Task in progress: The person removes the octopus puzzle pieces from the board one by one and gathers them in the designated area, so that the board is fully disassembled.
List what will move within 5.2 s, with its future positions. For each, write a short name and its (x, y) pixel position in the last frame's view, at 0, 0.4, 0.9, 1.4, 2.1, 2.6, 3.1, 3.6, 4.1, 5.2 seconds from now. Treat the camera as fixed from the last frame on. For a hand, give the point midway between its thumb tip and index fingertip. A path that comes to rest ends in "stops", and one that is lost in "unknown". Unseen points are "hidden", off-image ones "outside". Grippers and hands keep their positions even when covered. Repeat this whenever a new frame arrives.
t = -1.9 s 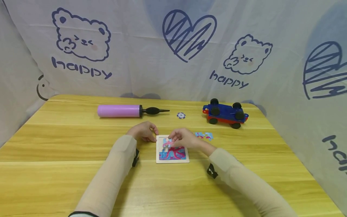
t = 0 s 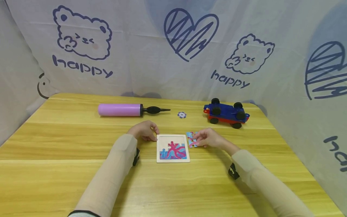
right hand: (193, 140) (193, 140) (191, 141) (192, 138) (183, 138) (176, 138) (172, 140) (171, 143) stops

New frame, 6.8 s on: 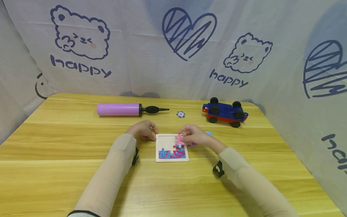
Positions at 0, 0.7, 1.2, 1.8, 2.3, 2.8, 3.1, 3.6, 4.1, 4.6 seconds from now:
pink octopus puzzle piece: (179, 141) (193, 140) (202, 141) (202, 142) (201, 144) (201, 145) (201, 145) (201, 145) hidden hidden
right hand: (178, 135) (191, 135) (200, 136) (200, 138) (200, 138) (196, 136) (189, 136) (181, 138) (179, 142) (178, 144)

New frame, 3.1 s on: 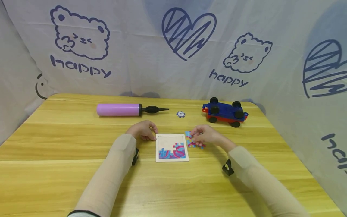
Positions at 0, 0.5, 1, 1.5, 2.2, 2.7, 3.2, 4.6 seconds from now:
right hand: (189, 136) (181, 138) (179, 141) (178, 144) (177, 145) (177, 145) (177, 144) (185, 138)

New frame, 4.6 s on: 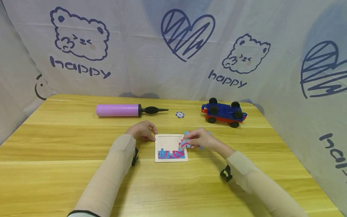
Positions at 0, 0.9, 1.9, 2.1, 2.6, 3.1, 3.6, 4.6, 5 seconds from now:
blue puzzle piece with pink curve: (185, 143) (203, 143) (213, 143) stops
right hand: (184, 138) (201, 138) (211, 139) (210, 139) (210, 139) (208, 137) (200, 135) (180, 134) (172, 137)

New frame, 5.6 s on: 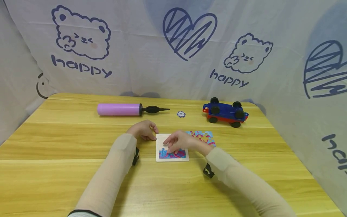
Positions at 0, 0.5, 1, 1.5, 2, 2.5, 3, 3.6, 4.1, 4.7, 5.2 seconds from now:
blue and purple puzzle corner piece: (163, 154) (163, 154) (163, 153) (164, 153) (163, 153) (163, 153) (163, 152) (165, 150) (172, 148) (183, 146) (191, 148)
right hand: (165, 146) (165, 149) (165, 150) (165, 151) (165, 150) (164, 148) (164, 146) (166, 143) (172, 141) (183, 139) (191, 141)

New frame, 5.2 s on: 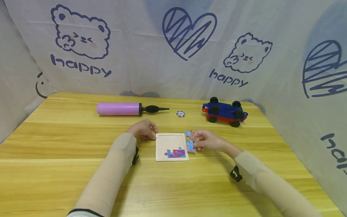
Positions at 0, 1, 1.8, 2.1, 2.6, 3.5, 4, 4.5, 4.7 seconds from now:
blue and purple puzzle corner piece: (191, 147) (193, 153) stops
right hand: (191, 141) (192, 145) (187, 143) (183, 143) (174, 144) (173, 150) stops

